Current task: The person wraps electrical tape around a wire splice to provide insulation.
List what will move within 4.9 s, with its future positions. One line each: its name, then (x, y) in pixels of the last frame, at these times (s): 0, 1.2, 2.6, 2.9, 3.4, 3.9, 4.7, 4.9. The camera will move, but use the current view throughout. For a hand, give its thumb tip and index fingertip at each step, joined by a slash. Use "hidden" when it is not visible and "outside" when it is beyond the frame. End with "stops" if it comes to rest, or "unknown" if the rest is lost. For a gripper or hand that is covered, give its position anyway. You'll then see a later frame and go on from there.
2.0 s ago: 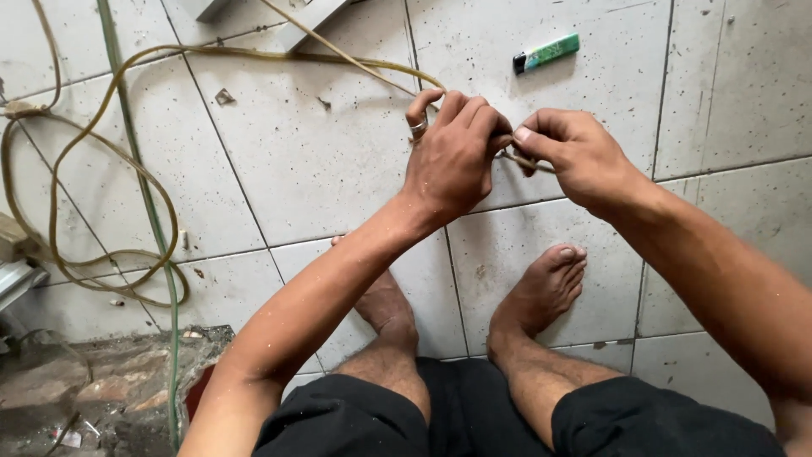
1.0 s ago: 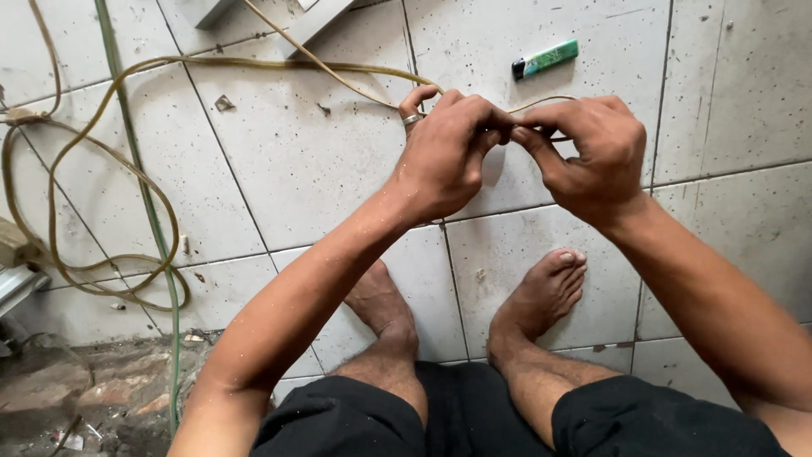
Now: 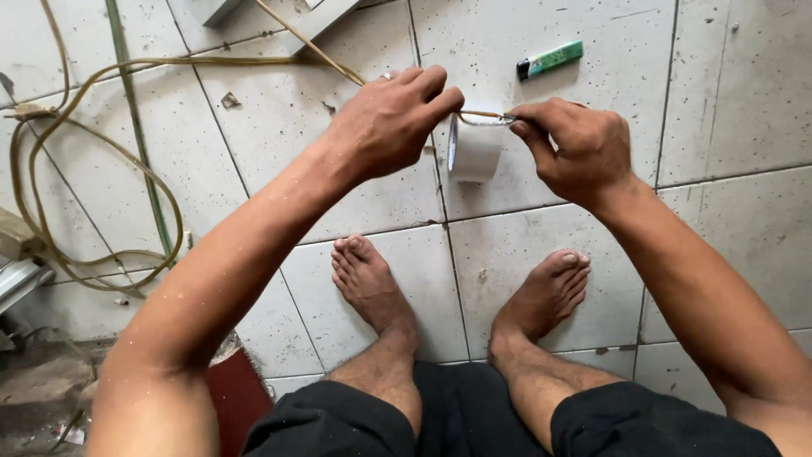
yellowish electrical cable: (482, 116) (472, 126) (472, 165) (473, 179) (464, 202) (478, 186) (473, 197) (487, 152)
left hand: (442, 113)/(451, 101) (435, 114)/(435, 115) (453, 145)/(430, 164) (452, 173)/(429, 191) (439, 201)/(425, 190) (432, 181)/(458, 177) (439, 197)/(432, 199) (460, 157)/(432, 164)
right hand: (520, 118)/(516, 114) (491, 121)/(498, 119) (495, 147)/(486, 158) (495, 169)/(482, 175) (495, 195)/(492, 190) (504, 182)/(498, 185) (492, 191)/(500, 196) (518, 162)/(516, 161)

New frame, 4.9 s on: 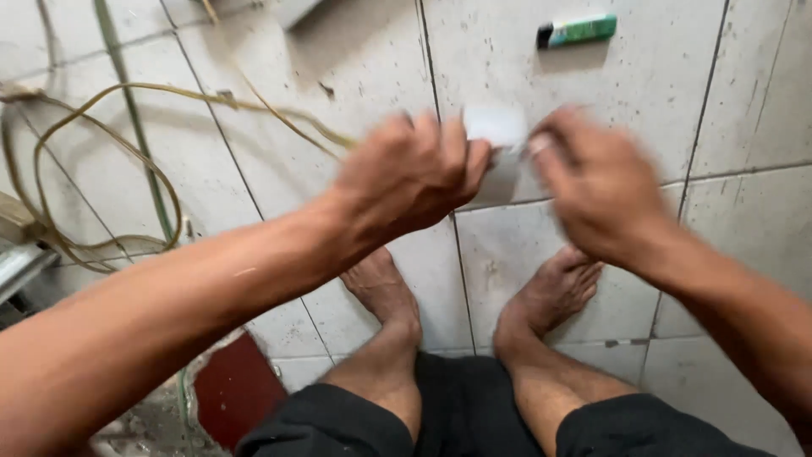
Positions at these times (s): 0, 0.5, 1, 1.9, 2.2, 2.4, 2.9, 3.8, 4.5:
roll of clear tape: (496, 142) (490, 276) (506, 169) (523, 111) outside (533, 324) outside outside (540, 97)
yellowish electrical cable: (505, 150) (487, 235) (507, 223) (526, 204) (537, 143) (536, 156) (542, 136) (529, 100) (546, 121)
left hand: (474, 156)/(442, 164) (466, 225)/(445, 247) (469, 225)/(484, 203) (467, 197)/(466, 190) (478, 128)/(476, 143) (484, 143)/(471, 161) (490, 109)/(449, 133) (488, 80)/(443, 102) (483, 105)/(445, 119)
right hand: (541, 162)/(538, 159) (509, 217)/(511, 234) (562, 221)/(549, 214) (608, 206)/(586, 215) (613, 142)/(592, 155) (621, 153)/(598, 175) (628, 100)/(607, 127) (584, 101)/(573, 118) (616, 110)/(608, 127)

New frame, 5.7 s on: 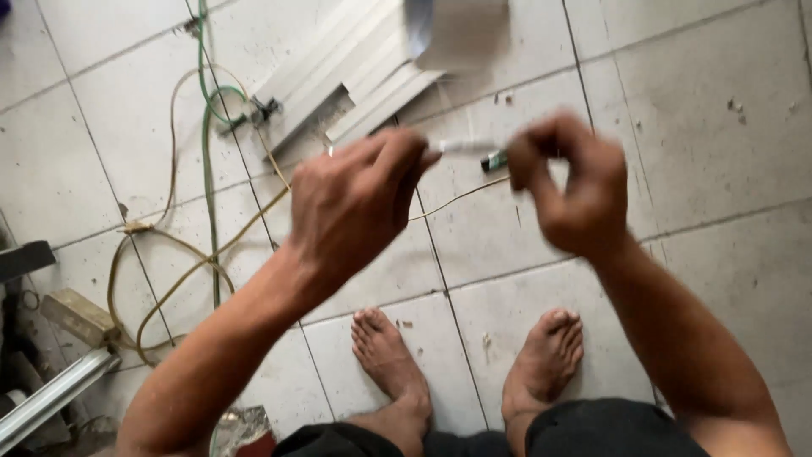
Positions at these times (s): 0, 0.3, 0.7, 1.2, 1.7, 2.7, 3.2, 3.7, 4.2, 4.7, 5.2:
roll of clear tape: (457, 32) (474, 12) (593, 73) (460, 308) (463, 248) (437, 36) (452, 293) (465, 344) (466, 90) (477, 228) (454, 167)
yellowish electrical cable: (464, 147) (463, 166) (466, 166) (450, 209) (465, 170) (474, 182) (473, 182) (463, 202) (481, 208) (349, 174) (470, 212)
left hand: (431, 149)/(415, 163) (429, 164)/(412, 175) (434, 161)/(419, 172) (415, 194)/(412, 230) (431, 171)/(413, 189) (436, 176)/(427, 180) (440, 173)/(428, 185) (437, 206)/(422, 208) (449, 209)/(431, 220) (444, 207)/(436, 216) (439, 205)/(446, 218)
right hand: (508, 140)/(509, 164) (501, 163)/(500, 178) (505, 157)/(501, 165) (480, 195)/(478, 216) (502, 161)/(503, 182) (511, 175)/(509, 180) (510, 173)/(508, 180) (485, 226)/(483, 212) (515, 208)/(517, 222) (509, 211)/(503, 221) (512, 214)/(499, 214)

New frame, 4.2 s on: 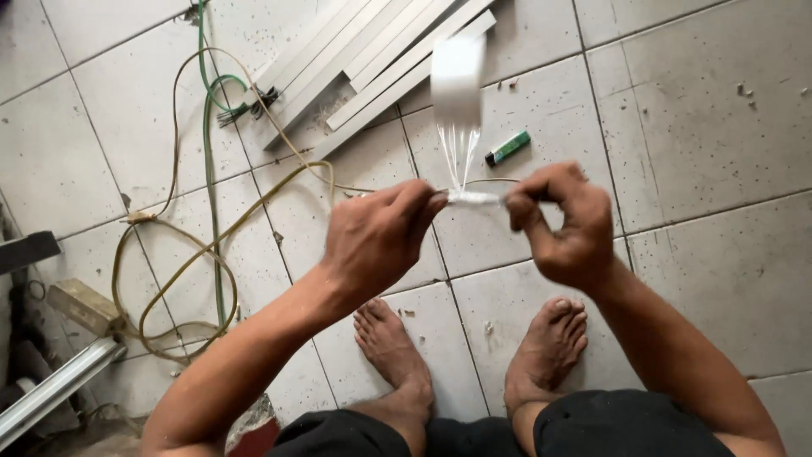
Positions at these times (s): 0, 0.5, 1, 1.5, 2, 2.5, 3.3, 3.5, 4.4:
roll of clear tape: (457, 79) (470, 219) (447, 157) (468, 201) (507, 200) (490, 262) (475, 188) (475, 218) (475, 179)
yellowish electrical cable: (475, 198) (341, 167) (464, 202) (463, 250) (457, 235) (476, 208) (481, 229) (481, 235) (457, 230)
left hand: (441, 200)/(424, 211) (437, 198)/(429, 207) (432, 196)/(439, 209) (443, 255)/(440, 261) (457, 233)/(456, 214) (445, 217)/(448, 223) (463, 224)/(453, 214) (461, 240)/(450, 220) (451, 231)/(433, 218)
right hand: (509, 198)/(511, 212) (503, 200)/(497, 211) (506, 204)/(494, 204) (503, 188)/(471, 171) (510, 261)/(510, 152) (497, 276)/(505, 283) (474, 265)/(469, 241) (462, 285)/(433, 269) (525, 199)/(561, 128)

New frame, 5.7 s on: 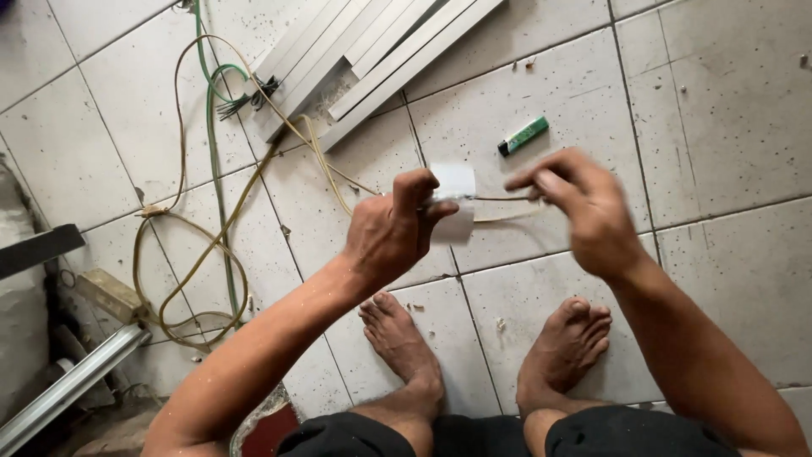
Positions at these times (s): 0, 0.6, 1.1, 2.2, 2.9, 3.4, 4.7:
roll of clear tape: (452, 203) (461, 181) (498, 182) (500, 280) (468, 203) (509, 166) (492, 224)
yellowish electrical cable: (450, 198) (463, 221) (477, 230) (499, 232) (496, 236) (477, 222) (484, 211)
left hand: (450, 205)/(427, 183) (459, 231)/(452, 206) (455, 224)/(461, 196) (475, 239)/(485, 207) (471, 236)/(486, 222) (469, 222)/(459, 207) (481, 254)/(468, 197)
right hand: (541, 186)/(526, 178) (464, 191)/(471, 216) (489, 234)/(506, 242) (497, 289)/(481, 176) (490, 213)/(474, 237) (492, 232)/(494, 205) (513, 208)/(521, 199)

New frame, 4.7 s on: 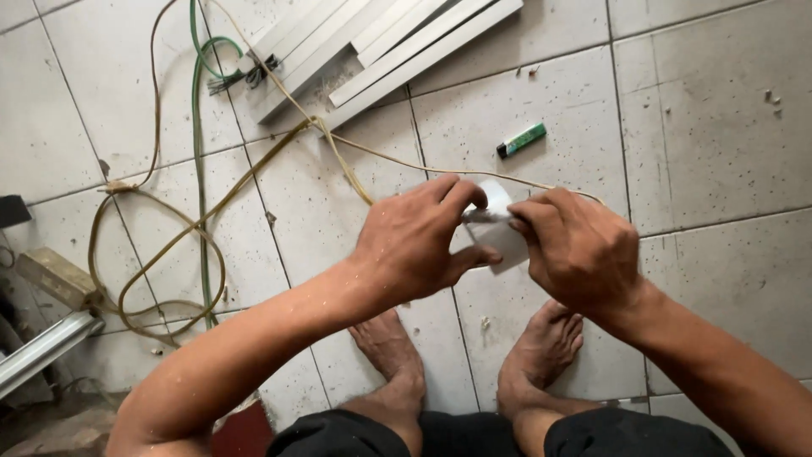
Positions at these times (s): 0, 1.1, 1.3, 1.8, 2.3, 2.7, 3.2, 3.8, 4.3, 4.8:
roll of clear tape: (496, 228) (484, 187) (487, 197) (508, 298) (484, 252) (449, 209) (464, 257) (459, 219) (466, 200) (476, 212)
yellowish electrical cable: (488, 216) (496, 243) (494, 254) (486, 240) (506, 243) (488, 243) (497, 244) (480, 230) (474, 240) (505, 266)
left hand: (484, 257)/(476, 202) (484, 234)/(447, 136) (491, 250)/(459, 144) (459, 298)/(468, 302) (508, 281)/(481, 230) (460, 233)/(459, 221) (472, 240)/(473, 219) (476, 237)/(462, 207) (451, 235)/(422, 164) (466, 267)/(475, 255)
right hand: (515, 215)/(523, 207) (510, 240)/(519, 243) (514, 240)/(519, 253) (520, 224)/(512, 229) (527, 245)/(540, 243) (511, 239)/(517, 237) (502, 238)/(511, 247) (498, 226)/(495, 231) (497, 232)/(493, 251) (495, 228)/(493, 259)

